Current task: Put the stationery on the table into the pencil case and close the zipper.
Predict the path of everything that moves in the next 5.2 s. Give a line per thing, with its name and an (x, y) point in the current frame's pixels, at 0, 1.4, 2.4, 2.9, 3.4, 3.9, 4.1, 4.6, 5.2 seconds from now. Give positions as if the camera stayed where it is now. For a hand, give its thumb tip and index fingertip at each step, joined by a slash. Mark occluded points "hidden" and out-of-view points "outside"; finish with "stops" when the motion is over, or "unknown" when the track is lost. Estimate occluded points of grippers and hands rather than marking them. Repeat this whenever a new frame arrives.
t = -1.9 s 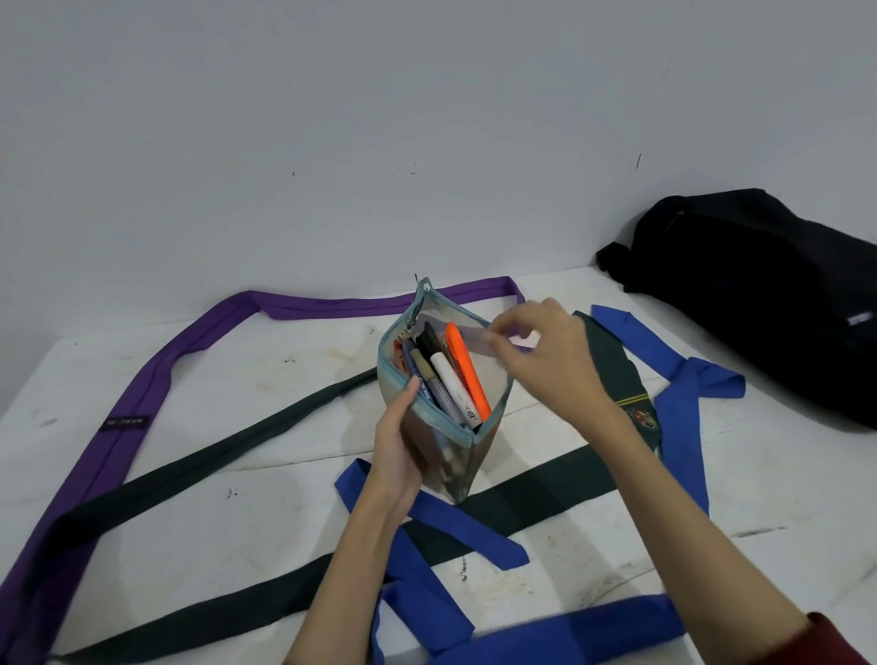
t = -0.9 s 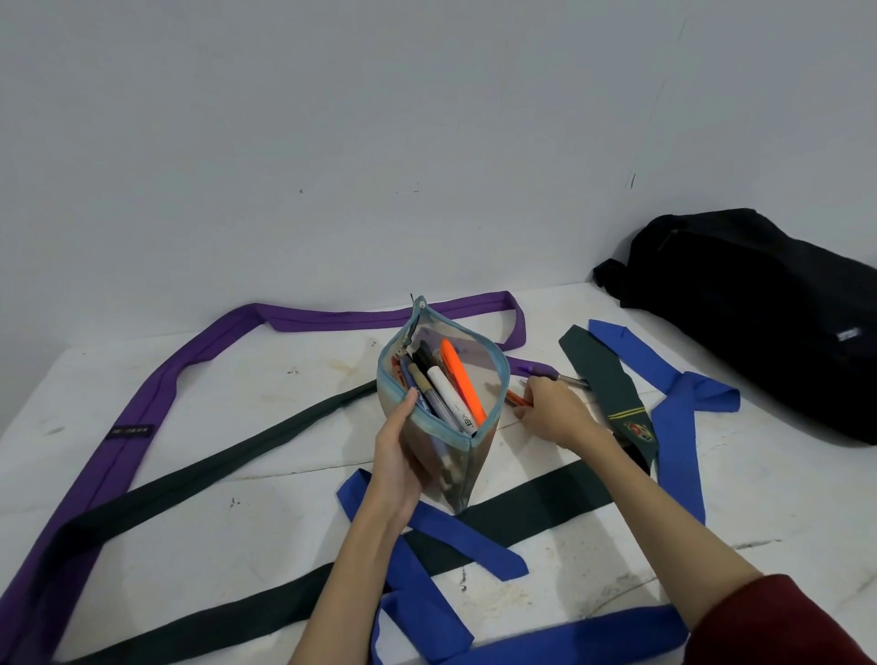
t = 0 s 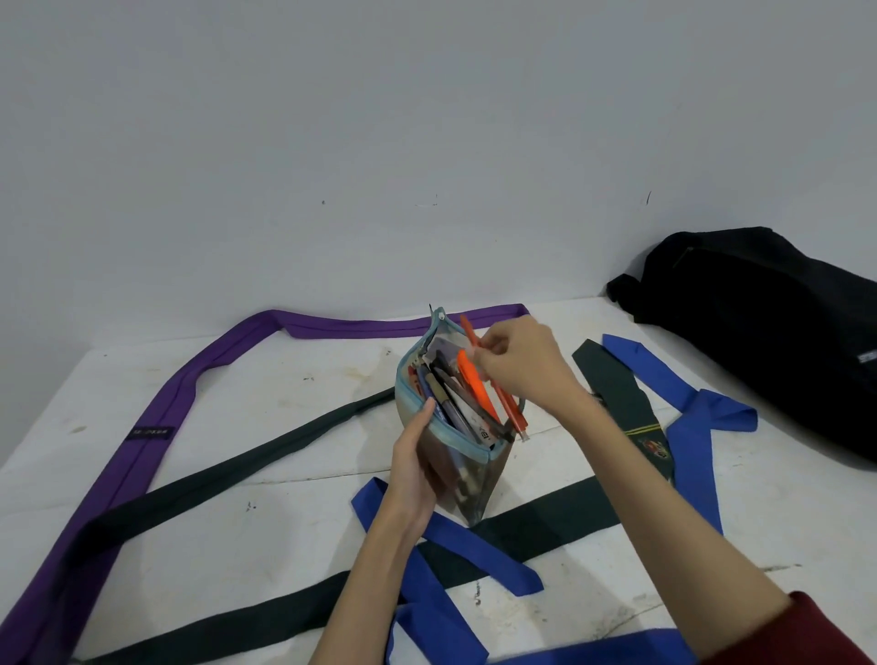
thin orange pen: (495, 376) (482, 406) (481, 398) (490, 404) (491, 405) (488, 407) (487, 406) hidden hidden
gray and clear pen: (617, 436) (617, 436) (495, 337) (473, 403) (475, 403) (475, 403) (472, 402) hidden hidden
purple pen: (594, 398) (594, 398) (594, 398) (580, 394) (569, 391) (558, 278) (499, 356) (478, 390) (496, 395)
left hand: (450, 403)/(454, 396) (440, 404)/(456, 396) (444, 406)/(456, 395) (449, 404)/(460, 398) (449, 405)/(462, 399) (441, 407)/(457, 396) (449, 403)/(457, 394) (451, 403)/(462, 399) (455, 391)/(482, 396)
right hand: (465, 344)/(476, 354) (527, 325)/(527, 342) (488, 317)/(494, 318) (505, 334)/(503, 346) (564, 392)/(565, 386) (564, 255)/(565, 259) (482, 334)/(489, 338) (480, 372)/(484, 376) (521, 359)/(508, 351)

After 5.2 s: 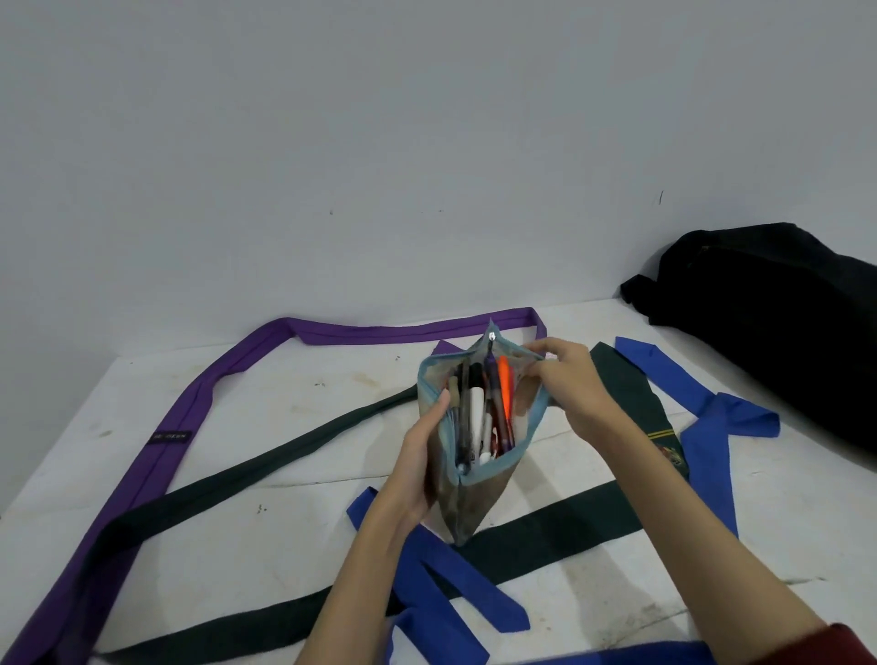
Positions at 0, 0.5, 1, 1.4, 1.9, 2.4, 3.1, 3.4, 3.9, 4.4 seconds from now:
translucent pencil case with blue zipper: (478, 436) (513, 436) (510, 449) (504, 452) (498, 450) (555, 449) (565, 451) (565, 446) (539, 447) (537, 451)
purple pen: (497, 400) (530, 409) hidden hidden hidden hidden hidden hidden hidden hidden
left hand: (456, 396)/(485, 401) (485, 395)/(491, 379) (473, 443)/(429, 383) (477, 434)/(425, 411) (441, 425)/(402, 433) (509, 440)/(485, 447) (502, 447)/(506, 433) (498, 441)/(502, 439) (463, 421)/(465, 423) (545, 499)/(530, 405)
right hand: (525, 364)/(512, 356) (501, 344)/(490, 357) (466, 384)/(454, 396) (508, 468)/(502, 414) (519, 433)/(481, 395) (493, 412)/(513, 414) (499, 415)/(513, 428) (505, 416)/(510, 422) (567, 397)/(576, 403) (569, 468)/(557, 375)

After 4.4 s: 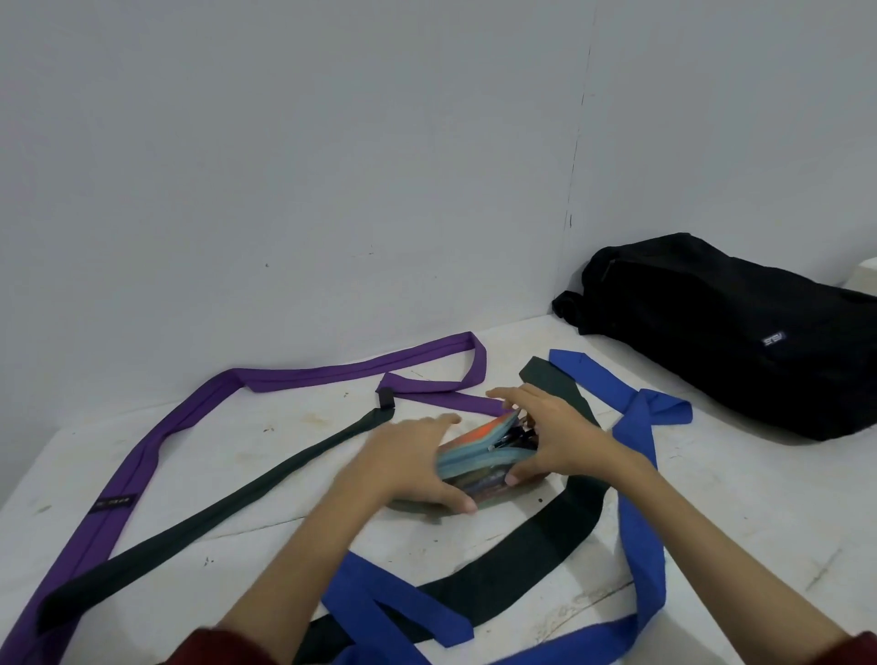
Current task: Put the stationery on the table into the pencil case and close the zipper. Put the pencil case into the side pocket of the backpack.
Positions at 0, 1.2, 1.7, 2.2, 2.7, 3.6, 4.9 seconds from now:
translucent pencil case with blue zipper: (469, 463) (476, 468) (479, 462) (481, 462) (478, 460) (628, 345) hidden
black backpack: (726, 332) (726, 332) (726, 332) (726, 332) (726, 332) (782, 320) outside
left hand: (475, 507)/(461, 422) (500, 486)/(476, 443) (489, 489)/(475, 440) (492, 490)/(474, 443) (489, 486)/(476, 443) (627, 322)/(637, 337) (699, 253)/(716, 261)
right hand: (500, 475)/(483, 391) (485, 420)/(494, 426) (552, 419)/(563, 415) (558, 413)/(564, 409) (557, 398)/(542, 403) (721, 308)/(718, 281) (747, 267)/(735, 256)

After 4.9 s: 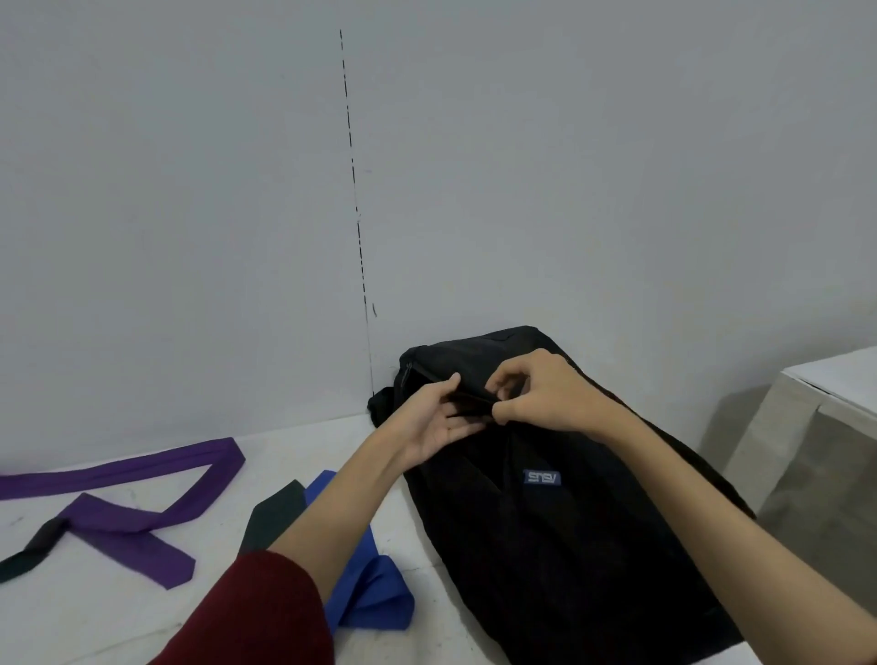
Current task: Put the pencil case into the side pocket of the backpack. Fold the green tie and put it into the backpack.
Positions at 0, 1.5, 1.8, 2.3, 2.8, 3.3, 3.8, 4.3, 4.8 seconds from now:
green tie with crest: (271, 521) (210, 535) (225, 458) (132, 287) (200, 254) (109, 94) (130, 74) (107, 182) (116, 183)
black backpack: (565, 505) outside stops
left hand: (462, 378)/(484, 390) (241, 524)/(218, 465) (157, 535)/(163, 552) (159, 261)/(175, 271) (95, 265)/(126, 287) (67, 45)/(136, 60) (109, 123)/(136, 143) (93, 42)/(142, 74) outside/(131, 36)
right hand: (489, 413)/(480, 395) (279, 501)/(271, 510) (362, 352)/(340, 362) (100, 306)/(117, 323) (259, 196)/(253, 222) (79, 105)/(120, 134) (134, 97)/(136, 119) (108, 105)/(106, 106) (99, 61)/(106, 92)

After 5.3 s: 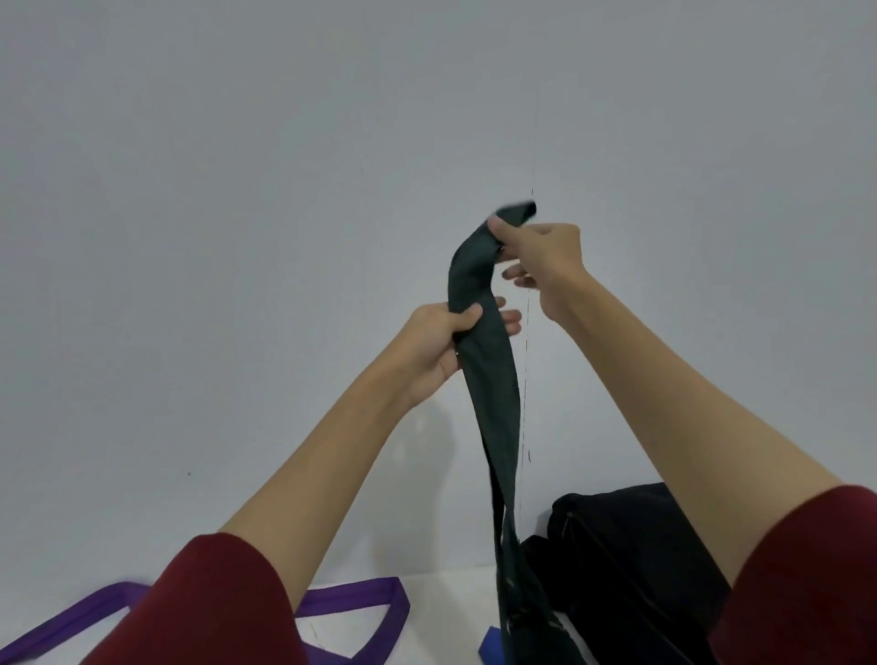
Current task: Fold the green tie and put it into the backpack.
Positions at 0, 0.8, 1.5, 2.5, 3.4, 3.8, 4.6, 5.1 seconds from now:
green tie with crest: (486, 363) (467, 458) (495, 477) (477, 482) (506, 476) (482, 489) (481, 495) (490, 502)
left hand: (480, 309)/(503, 307) (477, 345)/(502, 358) (501, 387)/(528, 392) (434, 371)/(464, 414) (446, 393)/(473, 383) (463, 390)/(484, 387) (470, 399)/(494, 389) (462, 390)/(497, 394)
right hand: (488, 218)/(494, 246) (462, 319)/(458, 337) (492, 325)/(513, 341) (460, 410)/(447, 414) (480, 403)/(480, 411) (474, 390)/(475, 395) (475, 398)/(476, 397) (480, 391)/(481, 389)

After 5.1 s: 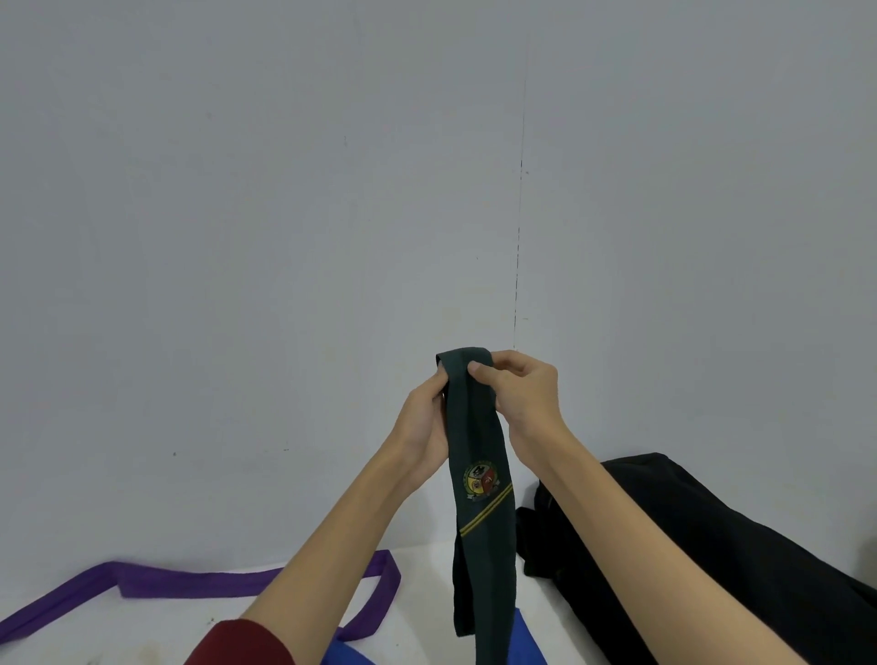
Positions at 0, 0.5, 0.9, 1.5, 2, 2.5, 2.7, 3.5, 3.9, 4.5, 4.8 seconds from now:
green tie with crest: (478, 473) (470, 479) (474, 480) (478, 496) (479, 492) (478, 487) (476, 487) (481, 463) (480, 465) (485, 456) (483, 458)
left hand: (450, 363)/(485, 367) (480, 412)/(490, 405) (479, 396)/(495, 394) (464, 395)/(473, 400) (464, 401)/(483, 402) (464, 386)/(490, 390) (478, 421)/(482, 406) (495, 441)/(504, 435) (500, 474)/(505, 464) (495, 511)/(503, 503) (505, 532)/(513, 523)
right hand: (468, 364)/(469, 363) (473, 355)/(476, 356) (478, 356)/(482, 354) (472, 383)/(476, 376) (476, 370)/(477, 364) (476, 369)/(477, 361) (473, 369)/(476, 361) (473, 326)/(469, 322) (479, 327)/(475, 324) (496, 317)/(491, 314) (484, 318)/(480, 313)

